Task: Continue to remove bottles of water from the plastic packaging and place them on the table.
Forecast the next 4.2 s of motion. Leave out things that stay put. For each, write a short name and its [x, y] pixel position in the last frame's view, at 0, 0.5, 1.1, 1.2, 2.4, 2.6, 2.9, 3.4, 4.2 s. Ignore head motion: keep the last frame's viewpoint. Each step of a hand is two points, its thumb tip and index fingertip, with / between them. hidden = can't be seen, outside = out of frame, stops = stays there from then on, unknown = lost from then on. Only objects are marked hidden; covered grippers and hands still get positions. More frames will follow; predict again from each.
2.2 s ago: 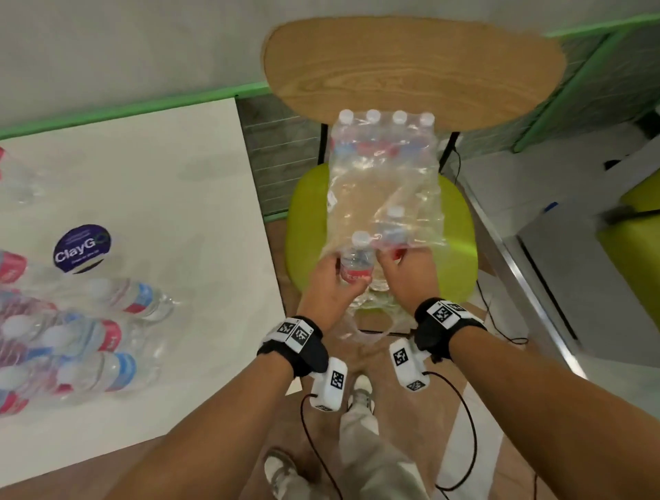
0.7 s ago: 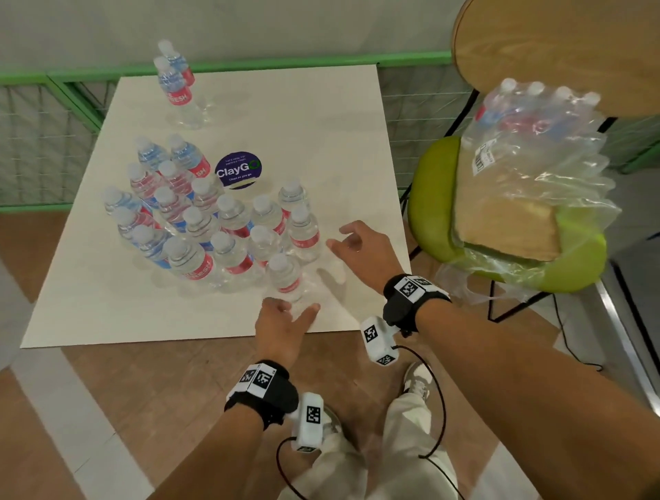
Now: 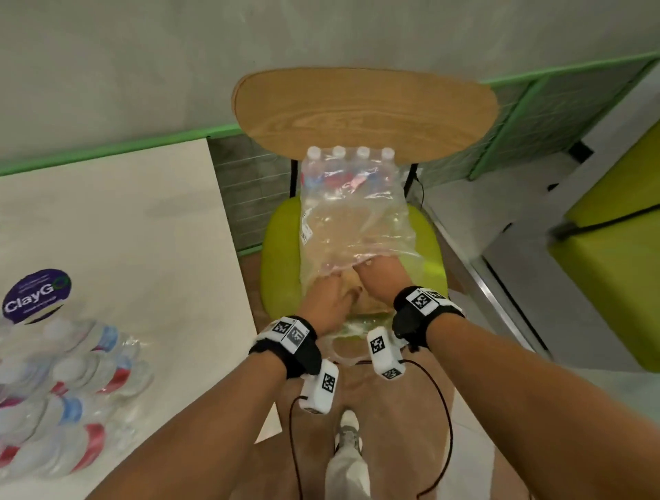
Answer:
clear plastic packaging: [356, 222] [353, 202] [352, 195] [352, 195] [356, 212] [357, 215] [362, 230] stops
small water bottle: [337, 173] [337, 173] [342, 171] [344, 174] [350, 221] [351, 230] [358, 266] [269, 346] [143, 366]
small water bottle: [361, 173] [361, 173] [364, 168] [365, 169] [377, 236] [379, 249] [383, 279] [316, 323] [171, 309]
left hand: [358, 289]/[349, 280] [351, 259]/[346, 240] [351, 241]/[348, 224] [348, 243]/[344, 226] unknown
right hand: [362, 269]/[359, 270] [397, 238]/[378, 204] [394, 239]/[380, 219] [397, 238]/[383, 222] unknown

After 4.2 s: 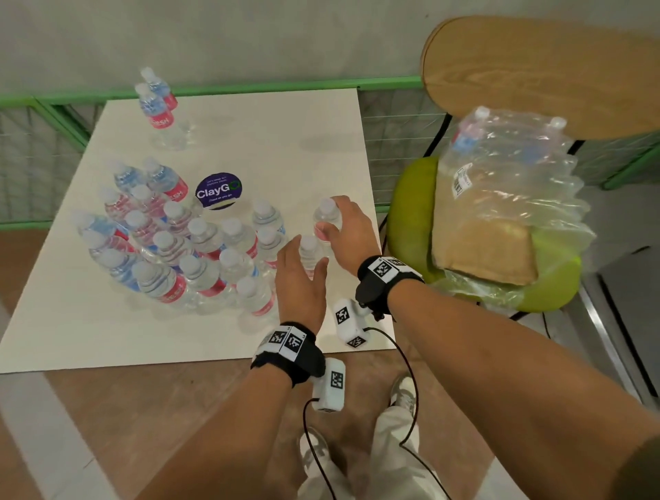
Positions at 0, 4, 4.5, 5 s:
clear plastic packaging: [507, 201] [464, 220] [463, 217] [462, 213]
small water bottle: [470, 132] [485, 181] [486, 187] [486, 192]
small water bottle: [543, 142] [501, 195] [505, 190] [510, 185]
left hand: [322, 258]/[299, 238] [478, 246]/[470, 228] unknown
right hand: [321, 224]/[328, 204] [513, 220]/[517, 225] unknown

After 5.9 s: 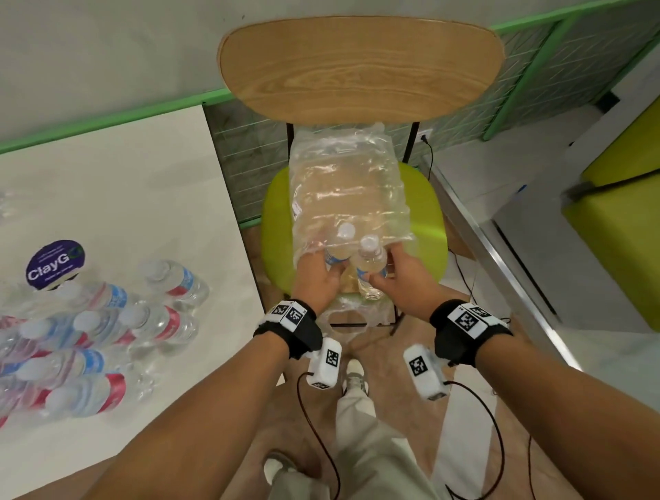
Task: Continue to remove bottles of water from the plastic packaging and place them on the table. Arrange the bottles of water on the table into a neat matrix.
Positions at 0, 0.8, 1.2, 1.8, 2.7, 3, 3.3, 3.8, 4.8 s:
small water bottle: [339, 247] [162, 380] [147, 373] [106, 390] hidden hidden hidden hidden hidden
small water bottle: [370, 264] [237, 328] [209, 332] [183, 337] hidden hidden hidden hidden hidden
left hand: [347, 260]/[343, 251] [186, 383]/[153, 367] [166, 374]/[126, 360] [119, 387]/[77, 354] outside outside outside outside outside
right hand: [365, 275]/[377, 259] [230, 347]/[255, 334] [199, 348]/[220, 321] [163, 344]/[192, 298] outside outside outside outside outside

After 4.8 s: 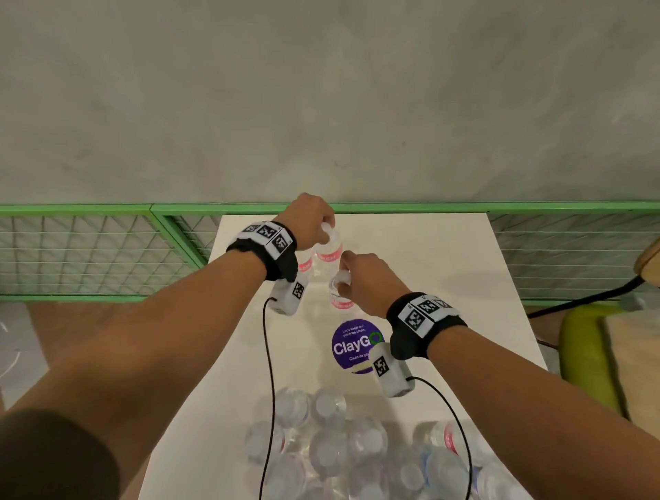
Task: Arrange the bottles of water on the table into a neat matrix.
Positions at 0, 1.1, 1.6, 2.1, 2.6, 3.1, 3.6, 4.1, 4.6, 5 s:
small water bottle: [329, 245] [325, 223] stops
small water bottle: [341, 290] [324, 254] [326, 257] [325, 245] stops
small water bottle: [292, 415] [292, 415] [292, 415] [292, 415] [290, 419] [293, 412] [294, 344] [300, 287] stops
small water bottle: [329, 408] [329, 408] [329, 408] [329, 408] [325, 413] [325, 404] [325, 344] [326, 288] [324, 282] [324, 282]
left hand: [326, 236]/[330, 229] [328, 216]/[327, 211] [321, 205]/[320, 196] [309, 313]/[305, 312] [288, 429]/[293, 396] [288, 416]/[293, 393] [289, 345]/[292, 328] [296, 276]/[299, 262] [296, 268]/[299, 255] [300, 273]/[298, 251]
right hand: [338, 282]/[345, 270] [322, 240]/[326, 229] [331, 249]/[335, 235] [318, 331]/[325, 329] [326, 425]/[322, 390] [328, 415]/[327, 396] [326, 343]/[329, 323] [326, 274]/[330, 262] [321, 266]/[324, 254] [321, 276]/[328, 253]

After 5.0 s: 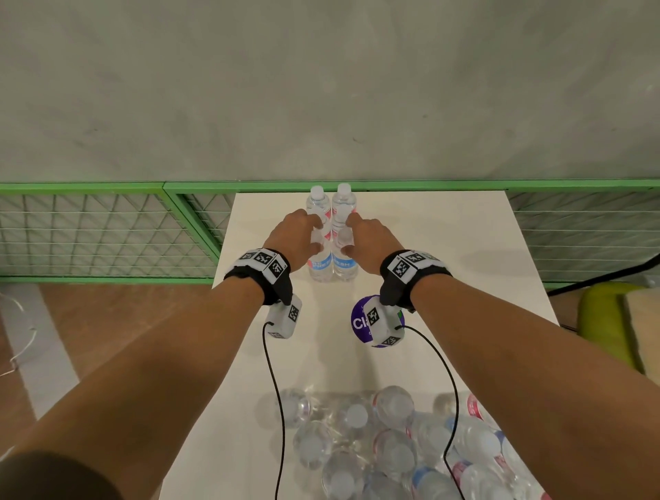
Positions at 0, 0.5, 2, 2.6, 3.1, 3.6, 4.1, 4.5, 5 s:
small water bottle: [294, 407] [294, 407] [302, 331] [321, 284] stops
small water bottle: [353, 415] [353, 415] [354, 330] [349, 282] stops
left hand: [322, 247]/[320, 225] [323, 304]/[311, 291] [300, 329]/[299, 312] [321, 274]/[320, 260] [326, 274]/[325, 253] [323, 273]/[323, 254] [328, 269]/[319, 254] [322, 269]/[324, 254] [312, 233]/[312, 227]
right hand: [343, 249]/[350, 227] [346, 302]/[355, 291] [358, 328]/[359, 311] [352, 269]/[351, 257] [345, 269]/[349, 252] [346, 267]/[345, 252] [347, 265]/[340, 253] [346, 267]/[345, 254] [352, 235]/[354, 226]

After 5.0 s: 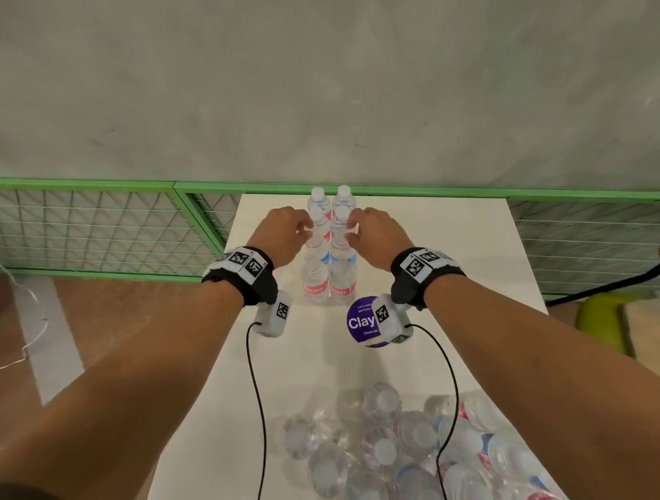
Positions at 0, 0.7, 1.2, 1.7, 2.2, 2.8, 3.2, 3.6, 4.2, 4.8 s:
small water bottle: [316, 280] [316, 280] [316, 280] [316, 280] [316, 280] [316, 280] [316, 280] [315, 282] [314, 282] [316, 299]
small water bottle: [342, 280] [342, 280] [342, 280] [342, 280] [342, 280] [342, 280] [342, 280] [341, 282] [340, 283] [343, 298]
left hand: [310, 232]/[310, 226] [321, 245]/[317, 230] [322, 245]/[315, 232] [321, 241]/[314, 231] [324, 240]/[315, 230] [320, 217]/[317, 209] [319, 215]/[315, 200] [322, 268]/[320, 248] [314, 271]/[318, 254] [319, 323]/[307, 313]
right hand: [347, 234]/[351, 226] [339, 238]/[340, 226] [339, 240]/[346, 227] [342, 239]/[339, 231] [336, 243]/[340, 232] [338, 214]/[346, 206] [339, 211]/[349, 198] [333, 267]/[339, 256] [339, 271]/[341, 258] [366, 316]/[375, 307]

